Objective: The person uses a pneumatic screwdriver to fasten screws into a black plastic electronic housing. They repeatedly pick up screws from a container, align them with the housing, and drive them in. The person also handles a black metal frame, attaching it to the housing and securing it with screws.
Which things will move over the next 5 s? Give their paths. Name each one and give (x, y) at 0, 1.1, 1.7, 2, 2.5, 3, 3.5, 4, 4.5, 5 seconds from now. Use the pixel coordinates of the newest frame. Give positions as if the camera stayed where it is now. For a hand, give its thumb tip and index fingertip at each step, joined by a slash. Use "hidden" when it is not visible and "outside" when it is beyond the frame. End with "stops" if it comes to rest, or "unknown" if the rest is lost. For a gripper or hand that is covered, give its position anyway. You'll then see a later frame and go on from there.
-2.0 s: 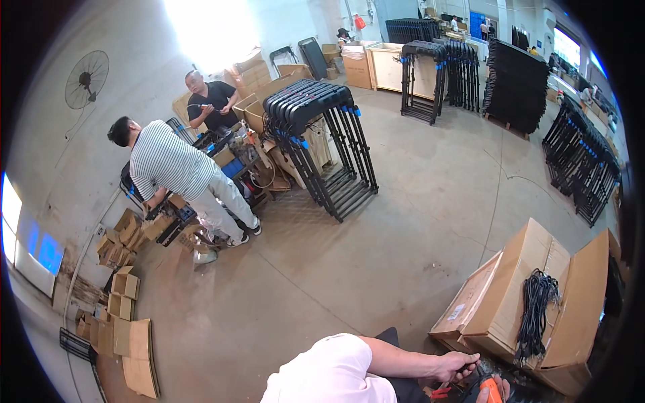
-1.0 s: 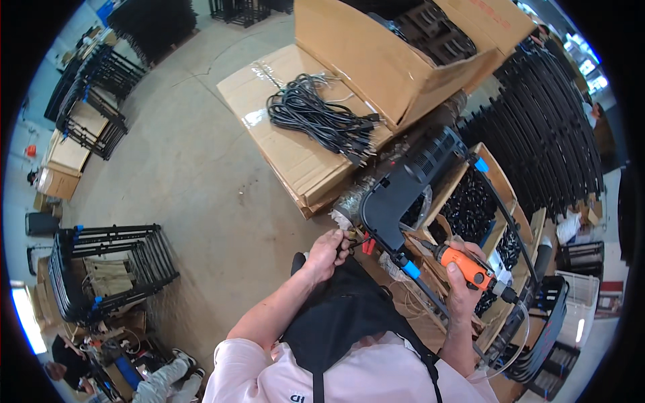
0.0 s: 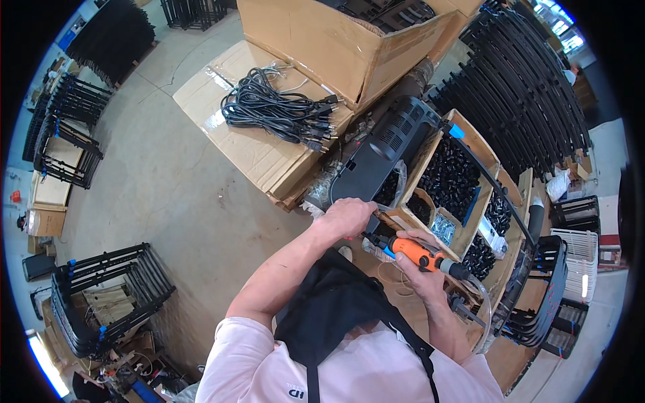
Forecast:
orange pneumatic screwdriver: (417, 255) (414, 249) (403, 246) (397, 230) (381, 221) (380, 218) (403, 215) (407, 201) (400, 197) (379, 173)
handful of small black screws: hidden (345, 248) (353, 246) (355, 245) (353, 236) (349, 228) (346, 219) (350, 213) (350, 211) hidden
left hand: (361, 221)/(369, 210) (345, 226)/(354, 234) (350, 224)/(361, 229) (349, 226)/(361, 233) (353, 236)/(365, 234) (351, 230)/(360, 231) (342, 199)/(351, 204) (348, 191)/(357, 194) (347, 189)/(357, 193) (358, 206)/(363, 212)
right hand: (400, 256)/(408, 234) (393, 254)/(400, 227) (383, 250)/(389, 224) (376, 235)/(383, 209) (362, 228)/(362, 211) (364, 227)/(365, 201) (385, 220)/(390, 189) (386, 207)/(394, 178) (380, 204)/(385, 176) (360, 179)/(366, 154)

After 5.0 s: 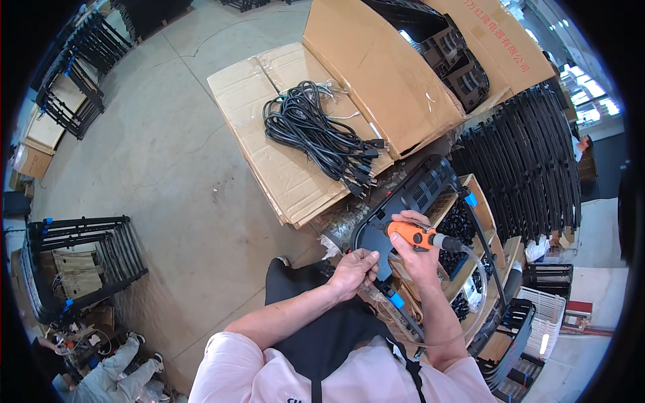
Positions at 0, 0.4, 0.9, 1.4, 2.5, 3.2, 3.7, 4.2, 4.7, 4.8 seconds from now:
orange pneumatic screwdriver: (412, 236) (401, 229) (402, 230) (453, 254) (499, 195) (487, 187) (485, 185) (496, 189) (495, 185) (494, 184)
handful of small black screws: hidden hidden hidden (384, 241) (445, 230) (436, 218) (443, 212) (446, 196) stops
left hand: (376, 254)/(378, 259) (363, 249)/(369, 253) (359, 243)/(361, 256) (387, 219)/(393, 228) (449, 217)/(454, 222) (442, 206)/(443, 208) (448, 196)/(449, 202) (445, 180)/(451, 183) stops
right hand: (393, 237)/(405, 214) (384, 232)/(389, 217) (384, 232)/(390, 217) (434, 254)/(447, 231) (490, 191)/(496, 182) (476, 187)/(480, 180) (475, 186)/(478, 178) (487, 187)/(490, 175) (485, 183)/(489, 170) (485, 182)/(489, 169)

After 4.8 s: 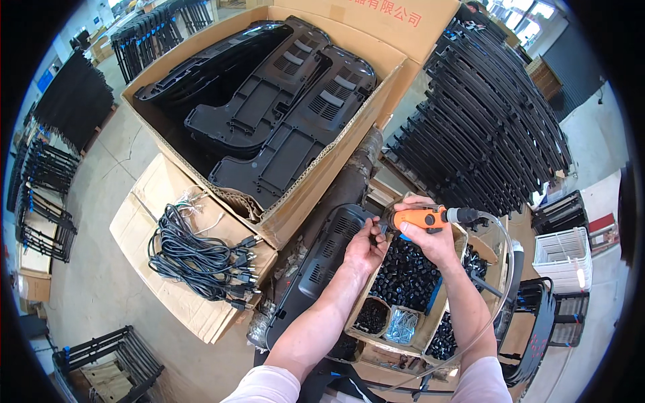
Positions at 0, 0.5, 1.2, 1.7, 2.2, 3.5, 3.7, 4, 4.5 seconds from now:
orange pneumatic screwdriver: (420, 219) (401, 200) (388, 197) (393, 222) (372, 234) (331, 215) (331, 216) (353, 237) (454, 336)
handful of small black screws: (374, 239) (378, 257) (366, 252) (357, 248) (349, 247) hidden hidden hidden hidden
left hand: (368, 219)/(377, 220) (373, 238)/(385, 240) (366, 240)/(374, 242) (348, 229)/(358, 230) (340, 226)/(349, 229) (352, 291)/(364, 293) (349, 299)/(358, 300) (343, 317)/(351, 319) (344, 338)/(350, 339)
right hand: (403, 225)/(408, 200) (386, 207)/(391, 186) (378, 206)/(379, 192) (385, 228)/(389, 200) (374, 237)/(376, 207) (340, 218)/(340, 203) (340, 217)/(340, 198) (356, 227)/(360, 199) (430, 312)/(440, 285)

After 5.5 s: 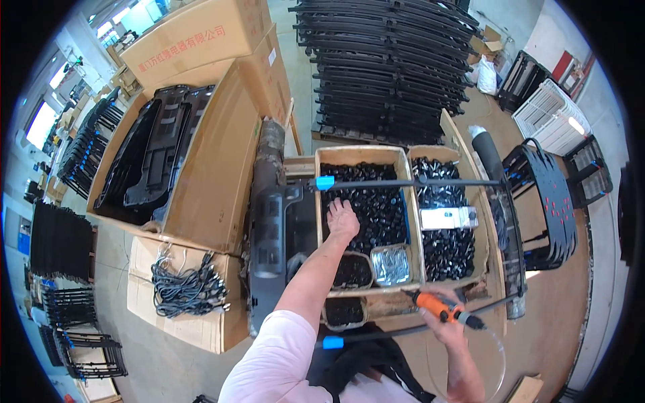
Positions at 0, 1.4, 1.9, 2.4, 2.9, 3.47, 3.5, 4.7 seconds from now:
orange pneumatic screwdriver: (436, 305) (370, 241) stops
left hand: (352, 216)/(345, 202) (333, 256)/(343, 256) (345, 280)/(354, 276) (328, 288)/(337, 287) (316, 291)/(326, 294) (322, 295)/(331, 291) (321, 296)/(330, 293) (297, 318)/(309, 317)
right hand: (423, 312)/(429, 292) (385, 239)/(378, 233) (394, 259)/(393, 253) (396, 247)/(397, 244) (395, 244)/(392, 245) (325, 286)/(323, 288) (324, 287)/(322, 289) (299, 314)/(292, 301)

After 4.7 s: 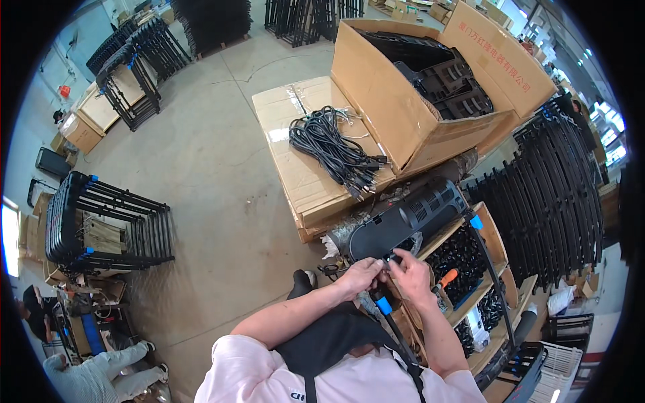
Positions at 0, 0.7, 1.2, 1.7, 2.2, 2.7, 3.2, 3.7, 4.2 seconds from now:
left hand: (381, 263)/(385, 271) (369, 259)/(373, 257) (383, 245)/(386, 247) (400, 244)/(405, 253) (402, 229)/(408, 243) (390, 252)/(396, 261) (395, 260)/(399, 267) (408, 271)/(410, 277) (414, 270)/(415, 276)
right hand: (391, 262)/(396, 250) (385, 229)/(388, 216) (404, 237)/(401, 241) (413, 248)/(411, 247) (424, 214)/(429, 206) (424, 191)/(429, 185) (434, 240)/(434, 241) (403, 280)/(402, 273) (403, 279)/(402, 280)

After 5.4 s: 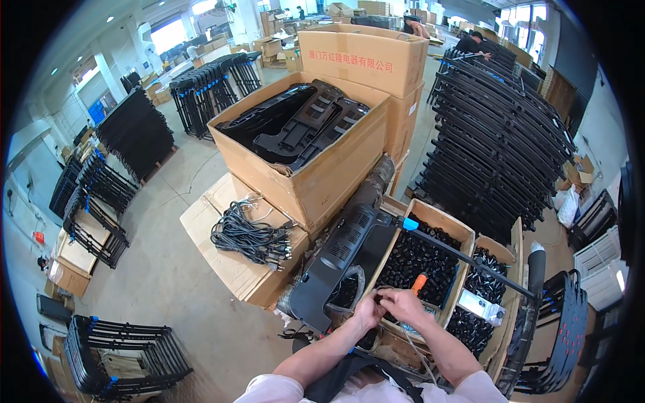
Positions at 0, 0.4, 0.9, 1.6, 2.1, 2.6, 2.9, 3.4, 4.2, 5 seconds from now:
orange pneumatic screwdriver: (418, 285) (416, 291) (413, 292) (445, 277) (409, 297) (371, 284) (366, 280) (375, 278) (379, 213) (366, 202)
left hand: (374, 289)/(384, 289) (383, 298)/(387, 298) (369, 303)/(376, 304) (380, 293)/(387, 297) (363, 280)/(373, 285) (340, 266)/(349, 269) (337, 262)/(346, 266) (343, 263)/(351, 266) (361, 276)/(371, 277) (356, 266)/(364, 268)
right hand: (386, 301)/(383, 293) (419, 296)/(413, 282) (419, 289)/(414, 283) (440, 279)/(443, 261) (392, 301)/(397, 279) (354, 288)/(360, 269) (349, 285)/(354, 265) (357, 284)/(363, 263) (364, 217)/(372, 200) (352, 208)/(359, 193)

